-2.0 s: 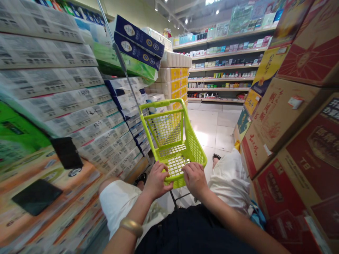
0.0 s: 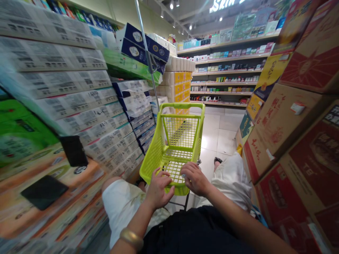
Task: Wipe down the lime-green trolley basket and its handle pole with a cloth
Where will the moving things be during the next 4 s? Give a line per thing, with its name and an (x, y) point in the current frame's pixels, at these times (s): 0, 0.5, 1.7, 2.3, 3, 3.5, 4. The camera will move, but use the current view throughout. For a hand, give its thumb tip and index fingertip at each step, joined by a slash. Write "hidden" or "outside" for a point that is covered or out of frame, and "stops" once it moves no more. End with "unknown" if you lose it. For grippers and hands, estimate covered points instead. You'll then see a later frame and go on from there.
small white cloth: (184, 177) (181, 173) (179, 176) (183, 167) (179, 177) hidden hidden
left hand: (174, 187)/(173, 188) (178, 186)/(178, 182) (176, 188)/(174, 189) (176, 188)/(173, 191) stops
right hand: (186, 178)/(179, 176) (181, 174)/(176, 172) (178, 174)/(175, 174) (181, 167)/(178, 168) (179, 173)/(175, 173) (177, 178)/(173, 179) (177, 176)/(173, 177)

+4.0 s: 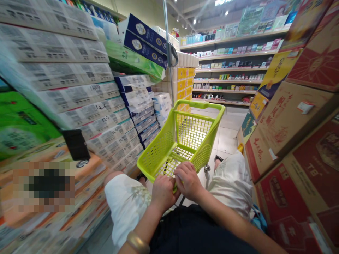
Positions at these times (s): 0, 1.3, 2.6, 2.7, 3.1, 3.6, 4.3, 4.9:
small white cloth: hidden (180, 171) (186, 164) (182, 171) (184, 169) (188, 161) (188, 156) hidden
left hand: (179, 186)/(175, 188) (177, 185)/(174, 187) (177, 185)/(174, 188) (177, 184)/(174, 187) (177, 184)/(174, 188) (177, 184)/(173, 189) (167, 183)/(167, 181) (177, 177)/(179, 164)
right hand: (178, 173)/(175, 174) (178, 170)/(175, 165) (183, 165)/(179, 162) (180, 169)/(176, 169) (180, 167)/(177, 169) (184, 158)/(182, 160) (185, 153)/(184, 155) (180, 160)/(177, 161)

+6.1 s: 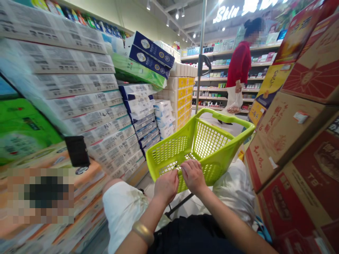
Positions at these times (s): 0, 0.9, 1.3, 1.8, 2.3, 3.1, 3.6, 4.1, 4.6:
left hand: (176, 176)/(178, 175) (174, 176)/(176, 175) (172, 176)/(173, 174) (171, 177)/(173, 175) (171, 177)/(172, 177) (170, 177)/(172, 176) (170, 177)/(172, 175) (169, 177)/(171, 176) (170, 177)/(170, 178)
right hand: (184, 167)/(181, 167) (187, 165)/(183, 163) (189, 162)/(186, 161) (187, 164)/(184, 160) (187, 164)/(185, 161) (180, 165)/(180, 168) (177, 166)/(178, 170) (177, 166)/(177, 170) (174, 169)/(174, 172)

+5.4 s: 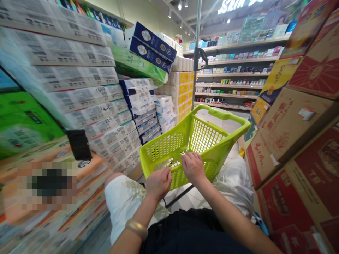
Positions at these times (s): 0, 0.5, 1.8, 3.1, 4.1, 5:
lime-green shopping trolley with pole: (190, 148) (189, 148) (187, 148) (183, 150) stops
left hand: (170, 173)/(171, 171) (169, 174)/(171, 171) (167, 175)/(168, 172) (175, 177)/(177, 162) stops
right hand: (182, 159)/(181, 162) (185, 158)/(182, 160) (182, 159)/(181, 162) (190, 152)/(189, 154) (189, 153)/(187, 155) (192, 151)/(190, 153)

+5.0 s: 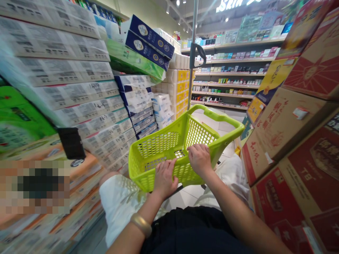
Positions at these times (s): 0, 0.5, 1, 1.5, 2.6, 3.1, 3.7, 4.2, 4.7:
lime-green shopping trolley with pole: (180, 148) (180, 149) (179, 148) (177, 148) (175, 147) (183, 147) (182, 146) (180, 146) (184, 143)
left hand: (173, 177)/(177, 159) (172, 177)/(177, 159) (171, 176)/(176, 159) (167, 173)/(173, 157) (205, 163)/(204, 143) (212, 163)/(215, 144) (203, 161)/(208, 146) (199, 157)/(203, 144) (200, 153)/(204, 142)
right hand: (190, 150)/(188, 151) (192, 148)/(190, 151) (197, 144)/(196, 147) (216, 134)/(214, 136) (213, 135)/(212, 138) (226, 133)/(224, 136) (223, 136)/(221, 138) (216, 135)/(216, 138) (217, 135)/(217, 138)

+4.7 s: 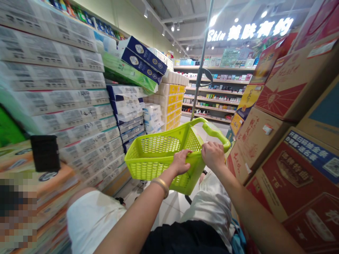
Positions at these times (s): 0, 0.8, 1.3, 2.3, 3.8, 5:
lime-green shopping trolley with pole: (173, 154) (170, 152) (165, 153) (163, 154) (162, 150) (164, 151)
small white cloth: hidden (210, 155) (204, 156) (192, 157) (181, 146) hidden
left hand: (187, 164)/(191, 154) (176, 150)/(173, 157) (164, 147)/(160, 156) (185, 161)/(187, 157) (159, 168)/(159, 159) (167, 168)/(161, 164)
right hand: (203, 146)/(203, 150) (204, 152)/(200, 154) (198, 153)/(194, 156) (187, 154)/(183, 156) (178, 146)/(175, 144) (166, 145)/(168, 149)

